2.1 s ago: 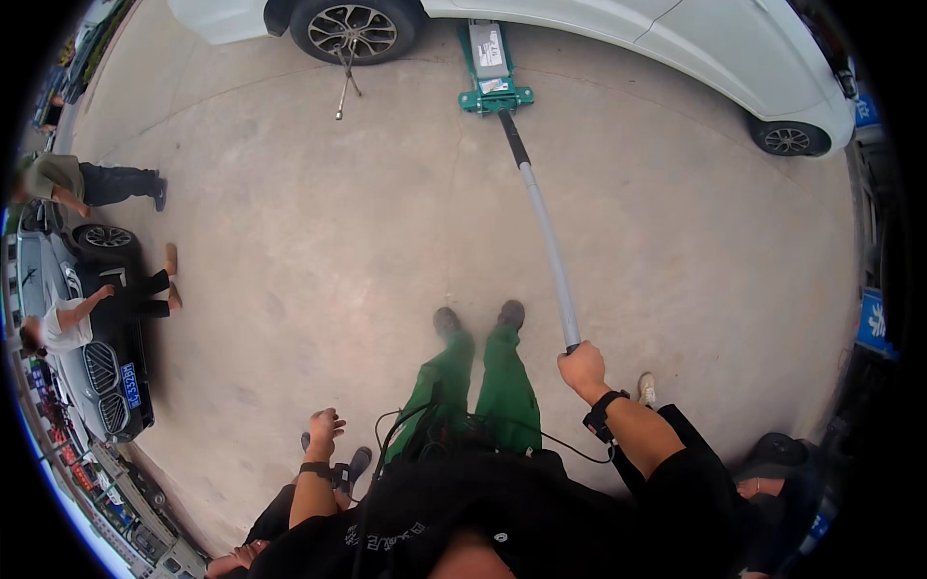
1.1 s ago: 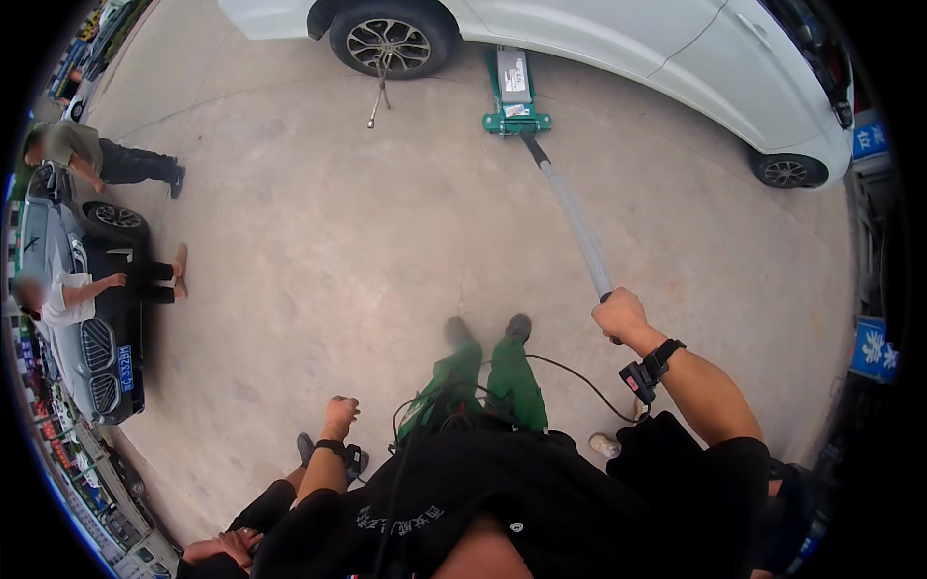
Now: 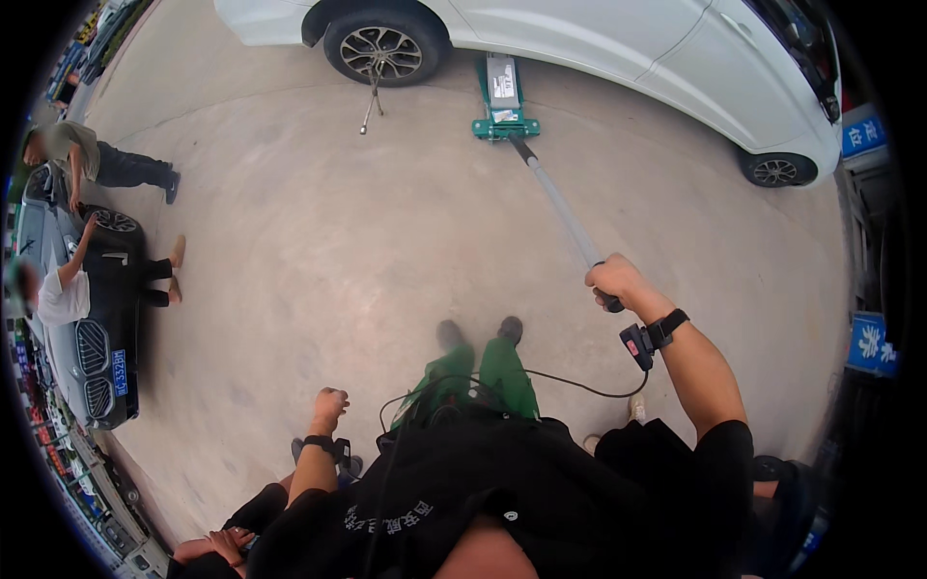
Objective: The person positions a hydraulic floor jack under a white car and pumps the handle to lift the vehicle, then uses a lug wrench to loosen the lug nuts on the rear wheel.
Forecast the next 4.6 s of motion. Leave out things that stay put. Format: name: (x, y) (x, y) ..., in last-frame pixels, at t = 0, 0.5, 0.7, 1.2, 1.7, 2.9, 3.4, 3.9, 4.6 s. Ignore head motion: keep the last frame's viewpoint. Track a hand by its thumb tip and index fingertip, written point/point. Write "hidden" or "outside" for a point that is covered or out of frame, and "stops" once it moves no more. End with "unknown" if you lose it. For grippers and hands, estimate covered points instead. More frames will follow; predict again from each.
green floor jack's long grey and black handle: (562, 211) (538, 255) (537, 255) (568, 202) (542, 251) (535, 253) (547, 224) (549, 235) (545, 227)
left hand: (343, 394)/(344, 395) (341, 414)/(340, 415) (333, 418)/(333, 418) (353, 395)/(354, 394) (346, 415)/(345, 416) (344, 396)/(344, 397) (349, 385)/(352, 385) (333, 409)/(336, 411) (280, 277)/(280, 280)
right hand: (588, 292)/(593, 294) (549, 371)/(557, 373) (547, 371)/(555, 373) (595, 269)/(599, 275) (552, 367)/(564, 366) (545, 372)/(556, 371) (569, 323)/(577, 328) (568, 348)/(580, 349) (560, 327)/(573, 325)

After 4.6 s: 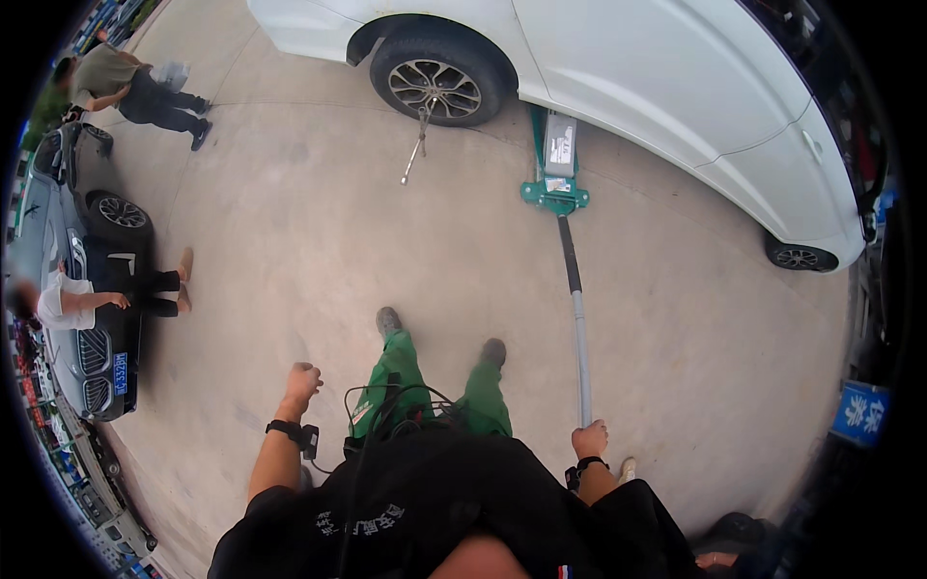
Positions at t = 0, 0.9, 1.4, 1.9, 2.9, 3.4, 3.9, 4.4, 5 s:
left hand: (317, 369)/(315, 366) (343, 184)/(345, 186) (391, 175)/(391, 182) (428, 158)/(427, 162) (433, 158)/(431, 161) stops
right hand: (582, 429)/(594, 426) (421, 201)/(420, 205) (411, 190)/(418, 198) (416, 171)/(411, 181) (409, 93)/(413, 93) (439, 154)/(438, 158) (416, 177)/(413, 182) (421, 176)/(415, 179) (419, 184)/(420, 188)

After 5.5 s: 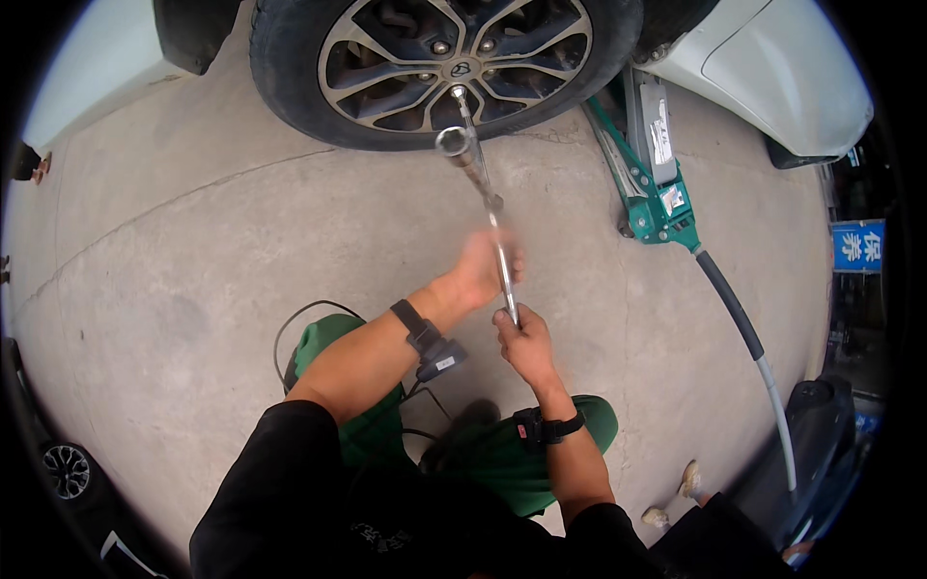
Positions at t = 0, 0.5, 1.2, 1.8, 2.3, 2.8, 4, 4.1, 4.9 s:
chrome cross lug wrench: (491, 204) (486, 205) (520, 209) (512, 194) (511, 193) (516, 188) (510, 185) (520, 191) (513, 187)
left hand: (514, 233)/(513, 242) (505, 228)/(506, 237) (534, 217)/(529, 227) (532, 219)/(528, 222) (537, 242)/(528, 250) (539, 228)/(531, 247) (439, 111)/(396, 114) (455, 164)/(397, 191) (399, 193)/(373, 190)
right hand: (498, 313)/(500, 325) (499, 314)/(488, 327) (522, 310)/(524, 337) (516, 292)/(517, 316) (611, 231)/(605, 218) (628, 195)/(602, 192) (528, 278)/(523, 310) (532, 278)/(527, 308) (524, 275)/(523, 307)

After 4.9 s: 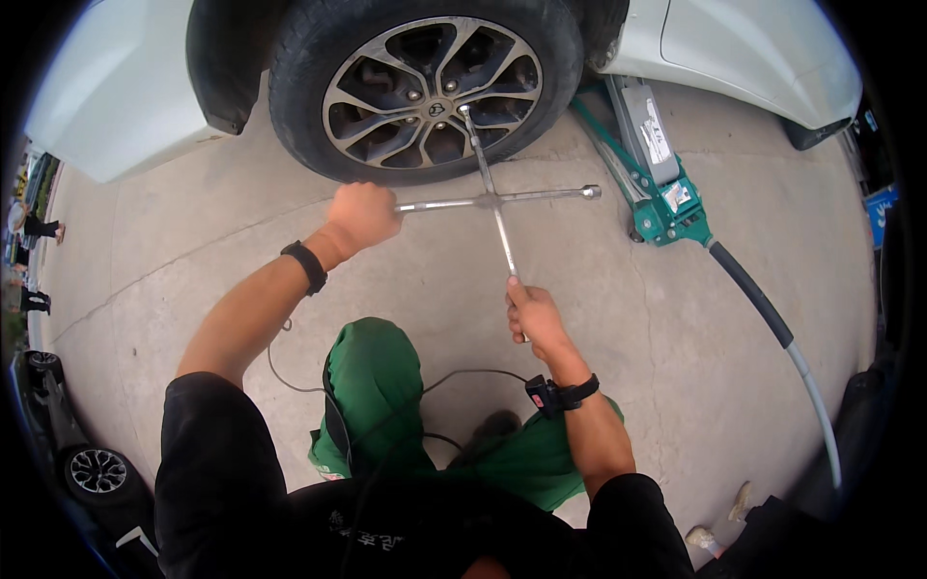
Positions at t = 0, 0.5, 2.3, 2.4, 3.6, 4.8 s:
left hand: (400, 214)/(380, 214) (389, 214)/(386, 221) (503, 230)/(498, 249) (522, 232)/(513, 247) (521, 235)/(519, 250) (522, 222)/(522, 235)
right hand: (511, 275)/(514, 306) (521, 275)/(527, 304) (537, 285)/(522, 293) (537, 285)/(520, 294) (518, 294)/(523, 317) (520, 282)/(524, 298)

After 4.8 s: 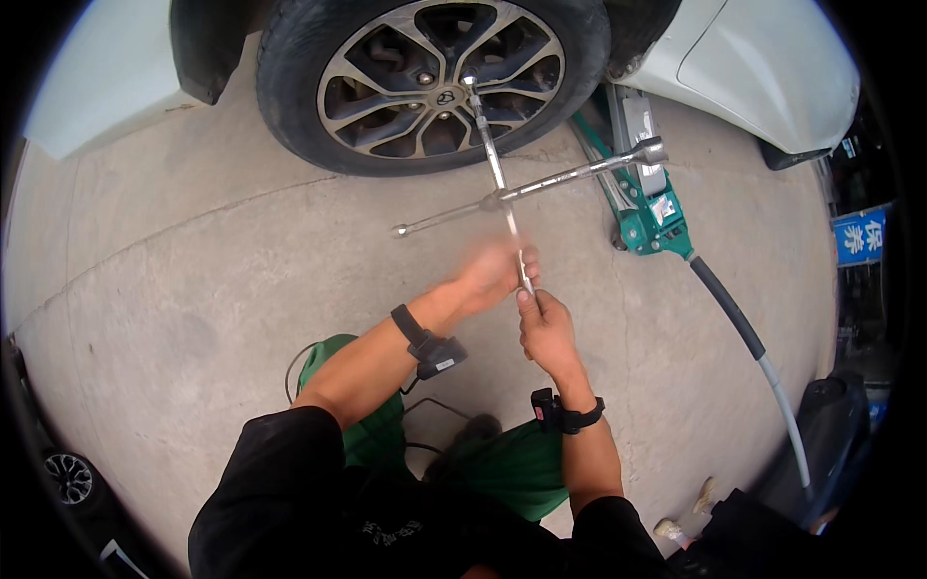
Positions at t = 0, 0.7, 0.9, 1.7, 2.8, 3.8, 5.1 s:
chrome cross lug wrench: (503, 197) (501, 196) (499, 200) (473, 213) (464, 232) (454, 229) (451, 220)
left hand: (530, 231)/(529, 246) (520, 221)/(526, 238) (516, 224)/(517, 240) (496, 240)/(495, 256) (492, 250)/(481, 269) (478, 253)/(467, 271) (473, 246)/(461, 255)
right hand: (522, 294)/(524, 310) (514, 309)/(527, 319) (517, 306)/(515, 329) (493, 317)/(499, 339) (481, 331)/(490, 336) (467, 332)/(468, 345) (673, 228)/(648, 208)

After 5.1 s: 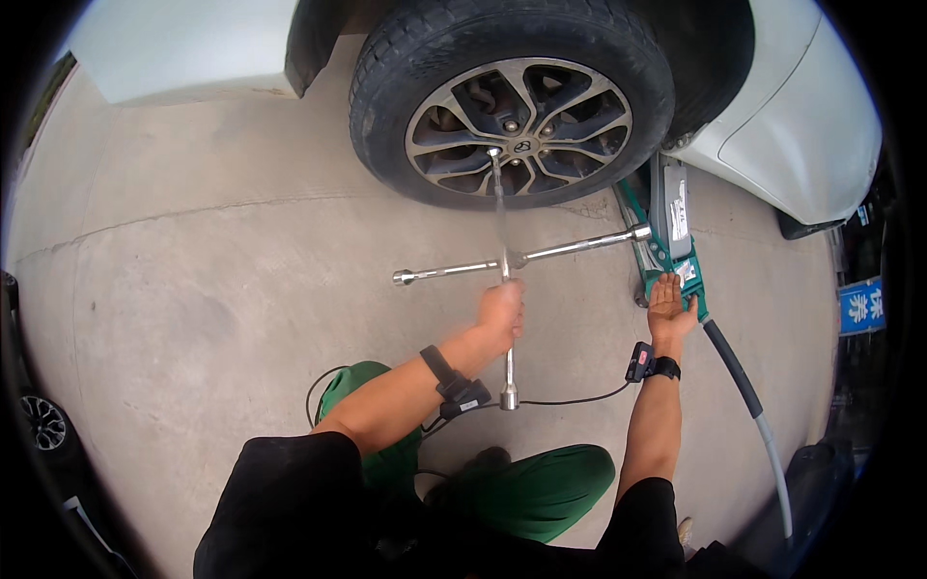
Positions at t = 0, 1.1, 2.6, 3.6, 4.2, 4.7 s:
left hand: (524, 288)/(513, 295) (545, 282)/(528, 293) (534, 285)/(525, 290) (530, 287)/(518, 292) stops
right hand: (693, 289)/(673, 269) (557, 349)/(539, 360) (536, 369)/(521, 382) (514, 388)/(523, 381) (509, 391)/(512, 390) (511, 391)/(513, 389)

